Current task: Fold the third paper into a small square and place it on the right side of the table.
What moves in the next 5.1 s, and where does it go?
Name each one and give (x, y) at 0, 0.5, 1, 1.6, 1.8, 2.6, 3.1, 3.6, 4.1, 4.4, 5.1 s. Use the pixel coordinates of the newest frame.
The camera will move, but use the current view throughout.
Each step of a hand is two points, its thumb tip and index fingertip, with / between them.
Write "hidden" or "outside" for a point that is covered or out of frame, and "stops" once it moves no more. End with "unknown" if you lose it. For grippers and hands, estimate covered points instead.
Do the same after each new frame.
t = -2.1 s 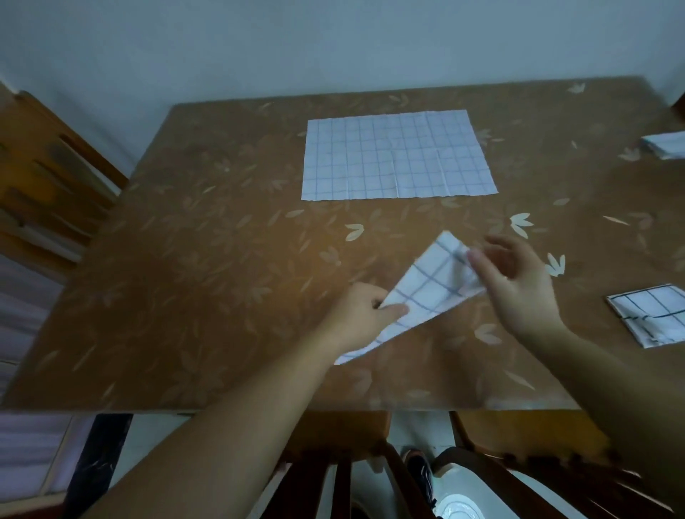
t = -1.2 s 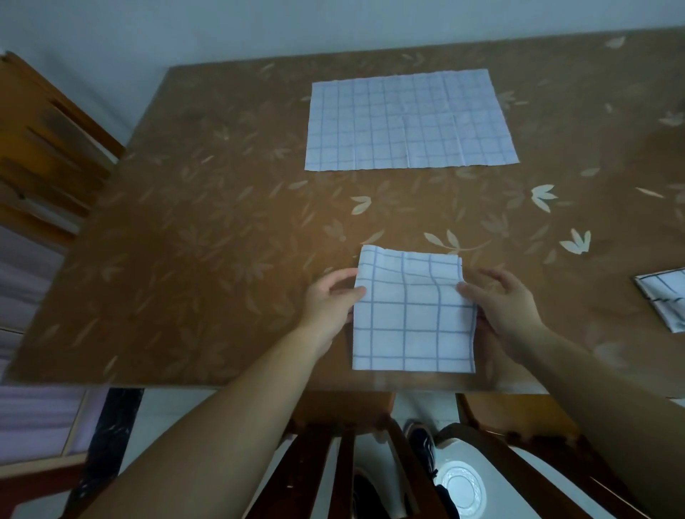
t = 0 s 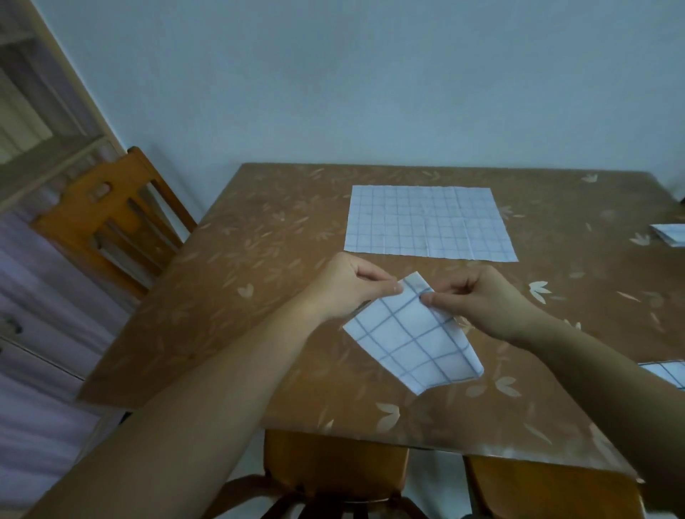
white checkered paper: (413, 336) (453, 322) (491, 304) (454, 351) (449, 345) (451, 345) (442, 338) (445, 338) (466, 359) (473, 363) (471, 332)
left hand: (403, 285)/(402, 284) (436, 299)/(435, 299) (451, 253)/(458, 274) (428, 339)/(424, 341) (421, 330)/(414, 334) (453, 334)/(441, 319) (441, 311)/(442, 320) (438, 309)/(442, 309) (463, 322)/(463, 328) (483, 309)/(465, 335) (445, 315)/(444, 319)
right hand: (423, 294)/(423, 306) (462, 282)/(461, 293) (510, 241)/(502, 256) (475, 340)/(473, 342) (473, 337)/(476, 324) (461, 322)/(454, 323) (456, 329)/(465, 330) (468, 317)/(468, 325) (464, 306)/(465, 322) (464, 301)/(487, 326) (483, 274)/(479, 293)

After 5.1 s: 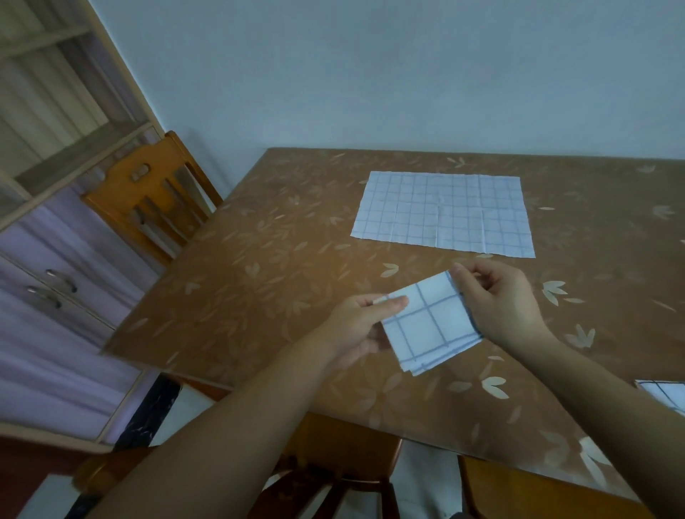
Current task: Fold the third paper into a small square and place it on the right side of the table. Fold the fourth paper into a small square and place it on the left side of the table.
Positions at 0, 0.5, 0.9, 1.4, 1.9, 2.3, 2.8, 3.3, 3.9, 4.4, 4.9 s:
white checkered paper: (430, 322) (306, 327) (250, 373) (344, 360) (346, 350) stops
white checkered paper: (443, 212) (443, 212) (443, 212) (443, 212) (443, 212) (443, 212) (443, 212) (443, 212) (443, 212) (431, 211) (357, 235)
left hand: (408, 303)/(413, 308) (279, 344)/(288, 348) (209, 402)/(213, 392) (269, 350)/(274, 354) (260, 303)/(265, 294) (190, 282)/(205, 262) (226, 239)/(245, 219) (292, 223)/(305, 213) (298, 222)/(310, 213) (305, 226)/(316, 216) (293, 238)/(299, 244)
right hand: (454, 263)/(448, 283) (329, 284)/(327, 301) (269, 391)/(271, 397) (359, 333)/(350, 335) (337, 323)/(352, 307) (237, 302)/(268, 284) (249, 273)/(284, 263) (318, 235)/(335, 233) (321, 234)/(340, 238) (327, 228)/(349, 231) (282, 260)/(285, 260)

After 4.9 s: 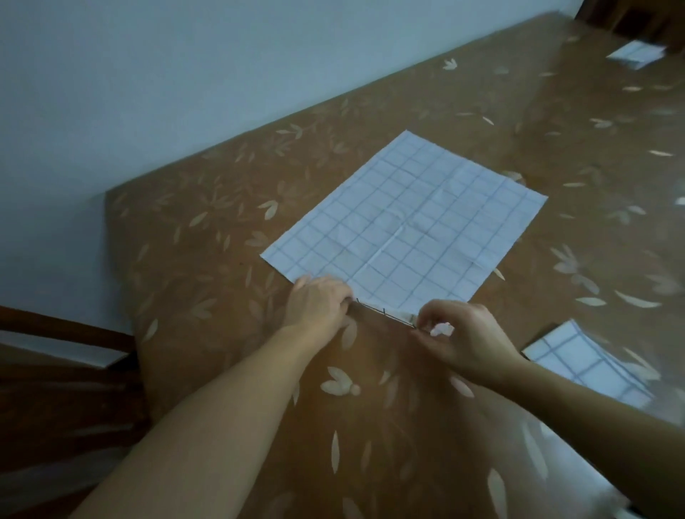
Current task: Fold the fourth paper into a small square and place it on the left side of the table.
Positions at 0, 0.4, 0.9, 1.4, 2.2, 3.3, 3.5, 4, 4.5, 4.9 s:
white checkered paper: (405, 229) (394, 298) (389, 372) (393, 369) (391, 345) (391, 349) (387, 343) (388, 314) (373, 321) (345, 314)
left hand: (346, 292)/(351, 292) (359, 411)/(358, 408) outside/(347, 470) (361, 407)/(364, 365) (363, 335)/(355, 301) (367, 324)/(362, 321) (363, 306)/(352, 308) (320, 269)/(320, 267) (296, 271)/(289, 274) (257, 245)/(258, 247)
right hand: (413, 333)/(419, 329) (415, 411)/(403, 376) outside (424, 419)/(444, 362) (428, 344)/(428, 302) (426, 329)/(425, 325) (425, 330)/(426, 313) (449, 254)/(457, 262) (495, 281)/(491, 270) (460, 281)/(445, 224)

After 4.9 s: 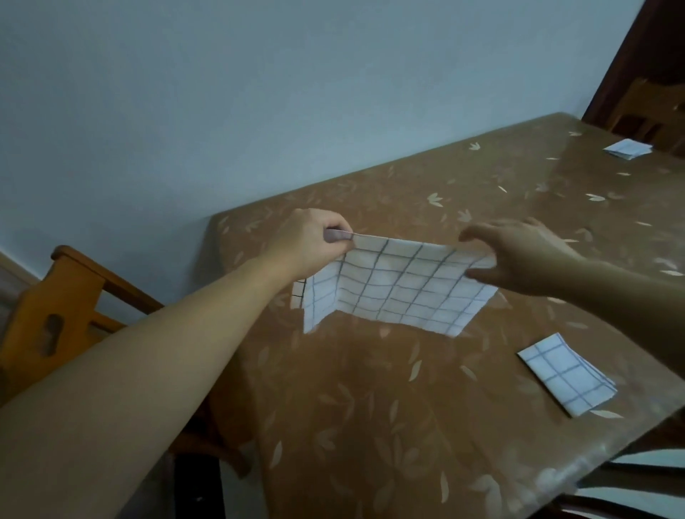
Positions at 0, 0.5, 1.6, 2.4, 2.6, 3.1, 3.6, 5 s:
white checkered paper: (396, 281) (382, 297) (430, 313) (409, 395) (408, 398) (409, 395) (418, 357) (418, 351)
left hand: (354, 239)/(354, 240) (332, 207)/(332, 206) (345, 278)/(353, 282) (363, 385)/(348, 363) (364, 393)/(344, 362) (335, 442)/(357, 417) (362, 361)/(363, 362) (419, 360)/(403, 327)
right hand: (463, 272)/(456, 241) (424, 279)/(431, 288) (477, 238)/(467, 248) (461, 391)/(473, 371) (465, 465)/(459, 420) (482, 452)/(474, 444) (470, 357)/(470, 358) (448, 366)/(449, 336)

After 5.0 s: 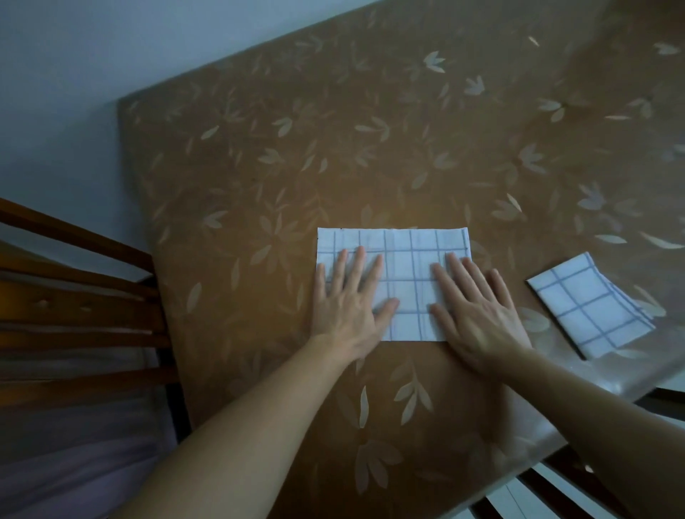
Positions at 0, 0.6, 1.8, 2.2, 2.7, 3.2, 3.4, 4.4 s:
white checkered paper: (396, 282) (393, 283) (378, 369) (385, 340) (347, 308) (352, 369) (364, 370) (360, 340)
left hand: (396, 294)/(378, 251) (425, 341)/(413, 310) (320, 357)/(315, 320) (322, 320)/(323, 296) (335, 240)/(334, 252) (281, 260)/(286, 291) (280, 252)/(292, 296) (327, 323)/(328, 290)
right hand: (434, 302)/(439, 261) (472, 318)/(485, 276) (416, 362)/(418, 334) (432, 308)/(442, 283) (384, 322)/(385, 272) (369, 331)/(382, 342) (382, 333)/(398, 345) (398, 310)/(393, 293)

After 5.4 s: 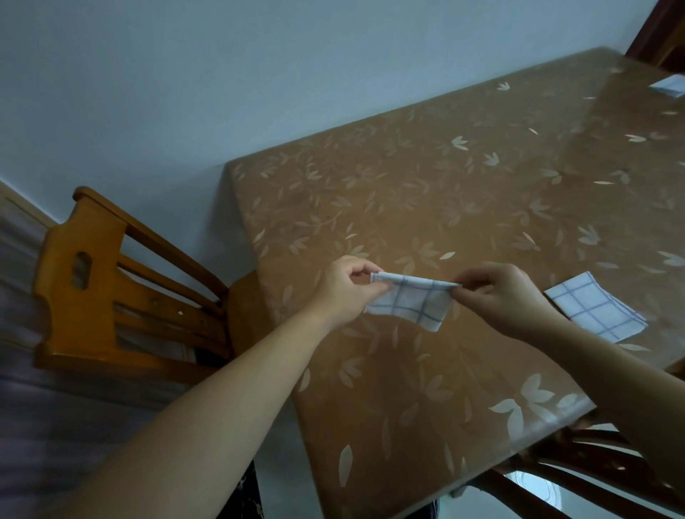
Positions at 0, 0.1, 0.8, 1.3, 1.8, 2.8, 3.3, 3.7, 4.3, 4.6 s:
white checkered paper: (411, 300) (413, 293) (416, 274) (412, 257) (412, 273) (403, 270) (323, 273) (295, 240) (288, 240) (288, 240)
left hand: (388, 280)/(384, 275) (388, 269)/(387, 268) (391, 274)/(394, 276) (421, 283)/(423, 285) (399, 304)/(402, 308) (399, 297)/(401, 296) (315, 284)/(316, 285) (279, 261)/(282, 255) (258, 256)/(259, 252) (278, 274)/(271, 271)
right hand: (453, 284)/(452, 293) (451, 272)/(454, 287) (436, 286)/(431, 289) (426, 280)/(422, 290) (434, 294)/(439, 305) (416, 270)/(412, 281) (336, 291)/(335, 292) (314, 252)/(314, 247) (324, 237)/(334, 228) (329, 268)/(334, 265)

